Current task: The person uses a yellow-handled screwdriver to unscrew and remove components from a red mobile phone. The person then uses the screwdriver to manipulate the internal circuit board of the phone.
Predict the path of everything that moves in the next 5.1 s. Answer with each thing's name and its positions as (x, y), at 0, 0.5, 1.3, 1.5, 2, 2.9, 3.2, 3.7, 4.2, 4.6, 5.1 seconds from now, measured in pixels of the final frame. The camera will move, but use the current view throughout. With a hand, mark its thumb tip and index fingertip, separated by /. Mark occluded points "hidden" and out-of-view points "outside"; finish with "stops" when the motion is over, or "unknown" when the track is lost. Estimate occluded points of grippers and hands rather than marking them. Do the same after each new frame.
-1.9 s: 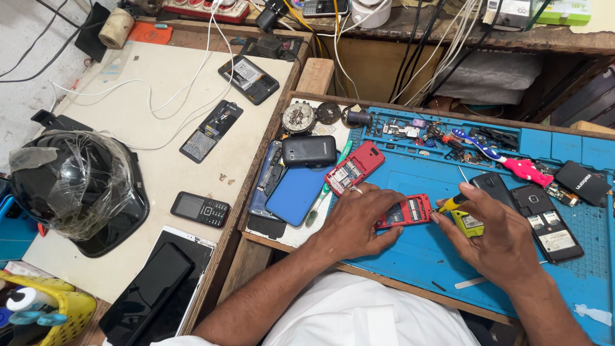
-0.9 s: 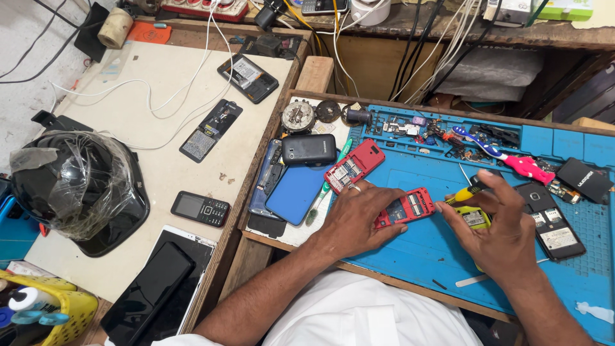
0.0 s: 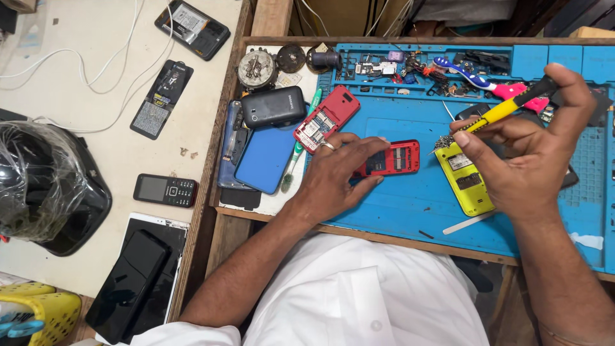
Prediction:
yellow and black screwdriver: (499, 112) (465, 129) (439, 140) (440, 142) (433, 144) (439, 155) (439, 155) (436, 153) (434, 162) (432, 166) (429, 165)
red mobile phone with open back: (388, 159) (392, 173) (394, 179) (393, 179) (391, 181) (388, 181) stops
left hand: (382, 180)/(385, 142) (395, 200)/(392, 166) (394, 188)/(391, 177) (392, 190)/(391, 177) (389, 192)/(392, 172) (385, 185)/(381, 174) (381, 184)/(378, 176) (380, 185)/(376, 180) (373, 178)/(368, 174) (371, 178)/(367, 173) (369, 171)/(360, 161)
right hand: (465, 132)/(542, 78) (435, 147)/(499, 97) (429, 155)/(473, 105) (428, 157)/(476, 112) (428, 162)/(469, 110) (431, 162)/(454, 134) (431, 163)/(456, 133) (428, 162)/(444, 141) (432, 172)/(444, 158) (428, 177)/(442, 169) (426, 177)/(437, 164)

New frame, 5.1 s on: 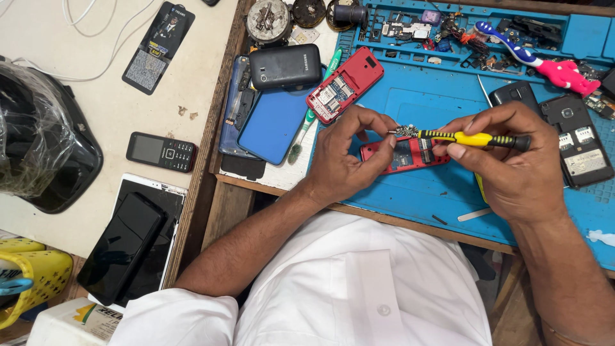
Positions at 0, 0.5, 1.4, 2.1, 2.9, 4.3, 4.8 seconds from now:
yellow and black screwdriver: (461, 137) (457, 143) (455, 141) (452, 142) (459, 128) (449, 143) (450, 139)
left hand: (391, 140)/(382, 128) (402, 148)/(402, 124) (401, 148)/(402, 129) (397, 145)/(400, 133) (403, 149)/(405, 124) (395, 144)/(399, 130) (395, 147)/(398, 128)
right hand: (455, 150)/(471, 137) (450, 152)/(464, 144) (448, 153)/(456, 138) (447, 155)/(454, 139) (468, 130)/(477, 126) (449, 142)/(460, 133) (446, 144)/(459, 136)

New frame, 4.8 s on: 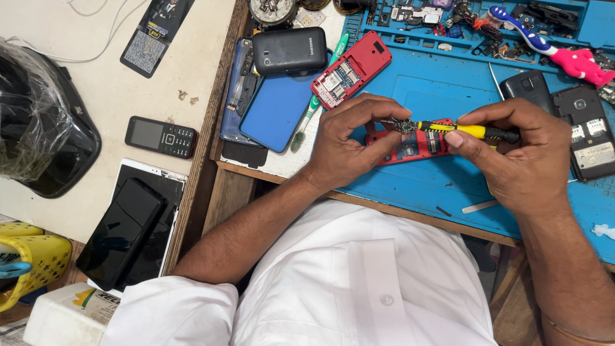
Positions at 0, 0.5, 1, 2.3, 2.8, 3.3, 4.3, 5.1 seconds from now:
left hand: (399, 137)/(404, 116) (405, 139)/(407, 116) (404, 135)/(404, 106) (400, 133)/(404, 103) (403, 132)/(404, 107) (404, 135)/(407, 116) (405, 125)/(407, 114) (398, 120)/(406, 109)

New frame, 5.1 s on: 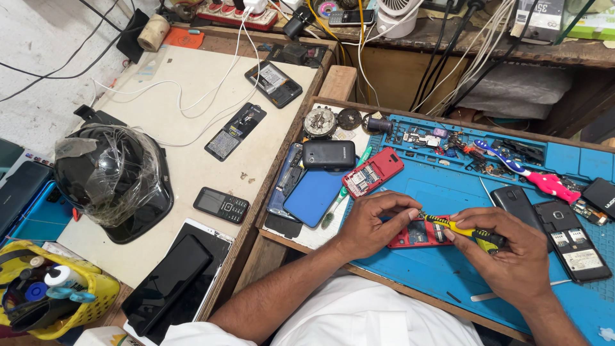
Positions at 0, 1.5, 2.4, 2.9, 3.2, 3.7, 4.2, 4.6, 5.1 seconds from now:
yellow and black screwdriver: (457, 228) (466, 225) (469, 224) (472, 221) (472, 221) (471, 219) stops
left hand: (412, 214)/(418, 207) (420, 227)/(421, 216) (422, 232)/(428, 221) (423, 229)/(429, 223) (423, 233)/(429, 216) (421, 225)/(430, 216) (423, 230)/(428, 216) (422, 224)/(429, 219) (422, 224)/(428, 213)
right hand: (455, 238)/(458, 224) (462, 236)/(470, 218) (463, 233)/(466, 216) (471, 227)/(466, 215) (469, 228)/(467, 215) (469, 225)/(468, 213) stops

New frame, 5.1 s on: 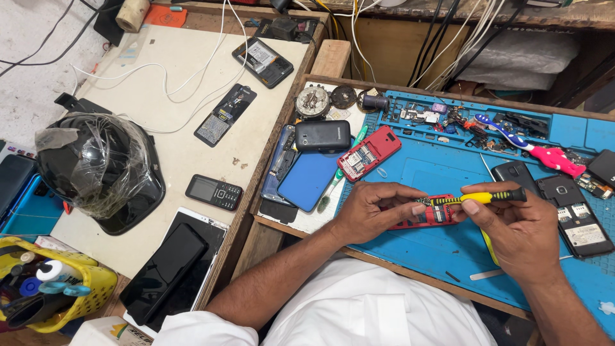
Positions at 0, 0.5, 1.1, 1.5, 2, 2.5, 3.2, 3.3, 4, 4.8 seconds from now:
left hand: (418, 210)/(424, 198) (417, 209)/(420, 198) (417, 213)/(420, 195) (414, 209)/(417, 193) (414, 208)/(417, 191) (414, 205)/(418, 193) (412, 200)/(416, 192) (413, 201)/(416, 192) (411, 197)/(413, 190) (401, 185)/(405, 179)
right hand: (469, 208)/(468, 193) (469, 209)/(468, 195) (489, 194)/(472, 188) (478, 200)/(484, 183) (475, 200)/(482, 182) (475, 202)/(482, 186) (472, 209)/(477, 191) (471, 209)/(476, 191) (468, 210)/(474, 194) (473, 206)/(480, 190)

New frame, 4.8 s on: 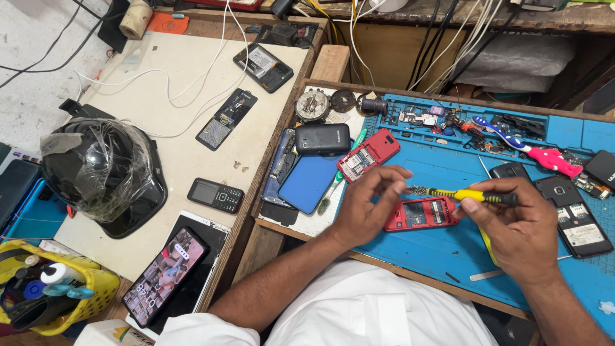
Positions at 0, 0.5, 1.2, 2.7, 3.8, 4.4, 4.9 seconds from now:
yellow and black screwdriver: (462, 194) (483, 188) (484, 186) (468, 198) (465, 196) (494, 179) (482, 182)
left hand: (399, 186)/(403, 180) (391, 183)/(390, 184) (400, 193)/(399, 184) (389, 176)/(392, 168) (393, 180)/(396, 173) (388, 177)/(401, 170) (408, 200)/(414, 182)
right hand: (470, 205)/(477, 190) (490, 194)/(495, 187) (492, 194)/(498, 187) (476, 205)/(485, 195) (472, 207)/(480, 190) (517, 181)/(506, 185) (501, 180)/(495, 183)

